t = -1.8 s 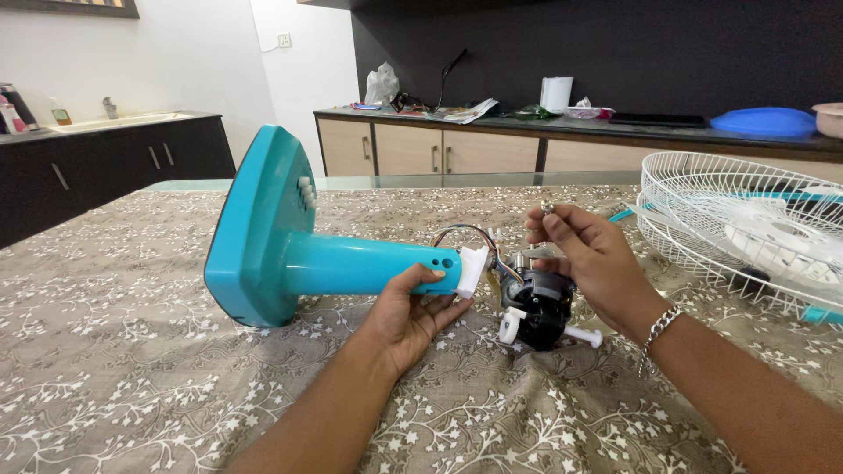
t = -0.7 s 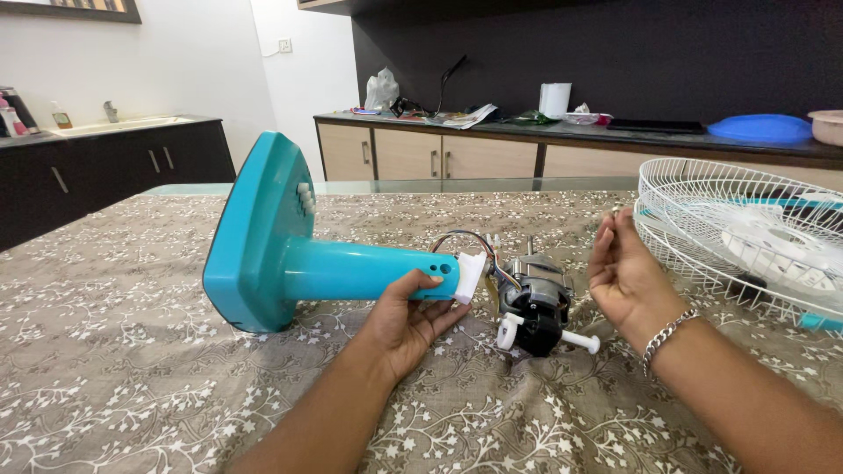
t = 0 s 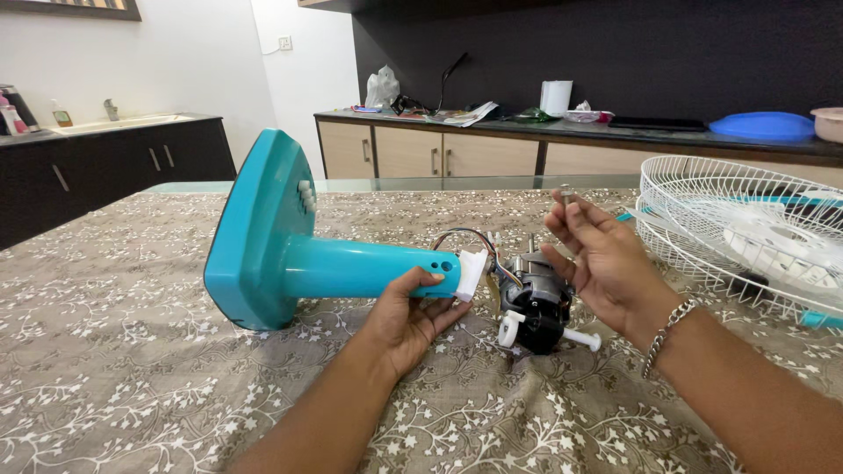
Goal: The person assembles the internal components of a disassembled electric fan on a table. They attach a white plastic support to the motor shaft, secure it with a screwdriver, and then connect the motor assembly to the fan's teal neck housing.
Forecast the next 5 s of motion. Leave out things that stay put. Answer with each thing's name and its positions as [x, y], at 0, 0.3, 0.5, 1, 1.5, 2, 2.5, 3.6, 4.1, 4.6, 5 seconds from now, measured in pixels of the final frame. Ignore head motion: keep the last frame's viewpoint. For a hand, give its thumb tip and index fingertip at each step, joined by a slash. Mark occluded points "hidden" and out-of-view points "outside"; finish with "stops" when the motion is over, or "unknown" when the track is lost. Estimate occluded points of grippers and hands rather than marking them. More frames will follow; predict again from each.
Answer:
small metal bolt: [566, 199] [561, 203] [556, 208] [552, 206] [552, 210] [576, 200] [569, 218] [567, 237] [597, 212] [586, 227] [589, 237]
right hand: [570, 211]/[553, 203] [561, 216]/[559, 203] [561, 216]/[564, 210] [555, 221]/[561, 204] [550, 221]/[544, 205] [568, 209]/[559, 204] [584, 221]/[577, 222] [575, 254]/[563, 237] [602, 221]/[589, 246] [596, 235]/[597, 253] [601, 231]/[597, 264]

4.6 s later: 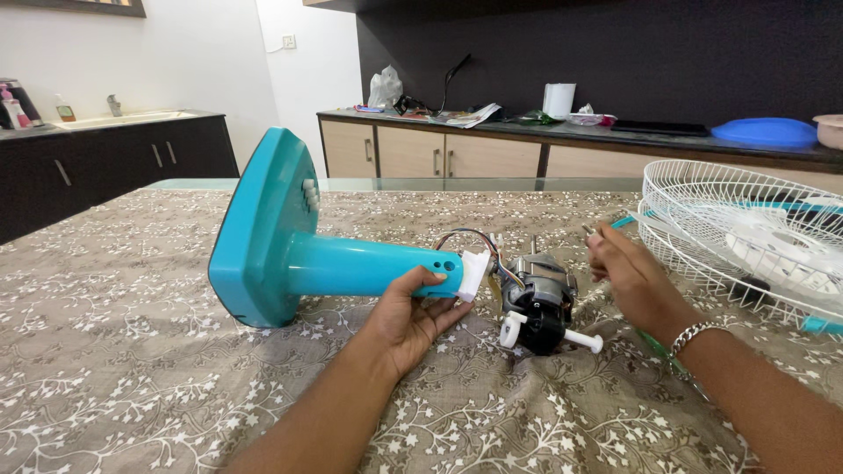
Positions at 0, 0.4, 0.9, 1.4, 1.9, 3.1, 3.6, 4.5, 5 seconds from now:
small metal bolt: [587, 230] [590, 240] [592, 244] [605, 261] [616, 276] hidden hidden [509, 242] [492, 212]
right hand: [597, 238]/[598, 256] [603, 234]/[598, 267] [586, 253]/[606, 278] [612, 261]/[624, 284] [606, 282]/[625, 298] [614, 267]/[627, 301] [609, 279]/[624, 303] [523, 251]/[518, 246] [502, 203]/[496, 203]

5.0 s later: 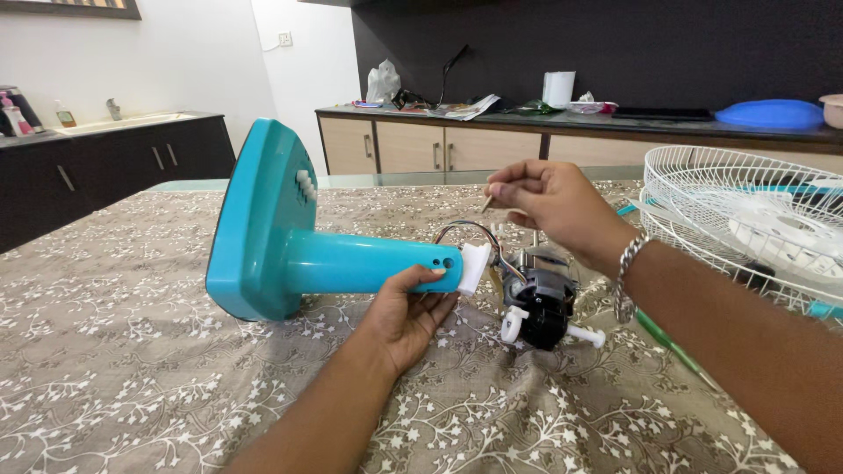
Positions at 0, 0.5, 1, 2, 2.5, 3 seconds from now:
right hand: [497, 193]/[491, 193] [443, 240]/[446, 243] [441, 252]/[451, 262] [450, 248]/[460, 260] [435, 208]/[462, 223] [590, 258]/[589, 250]

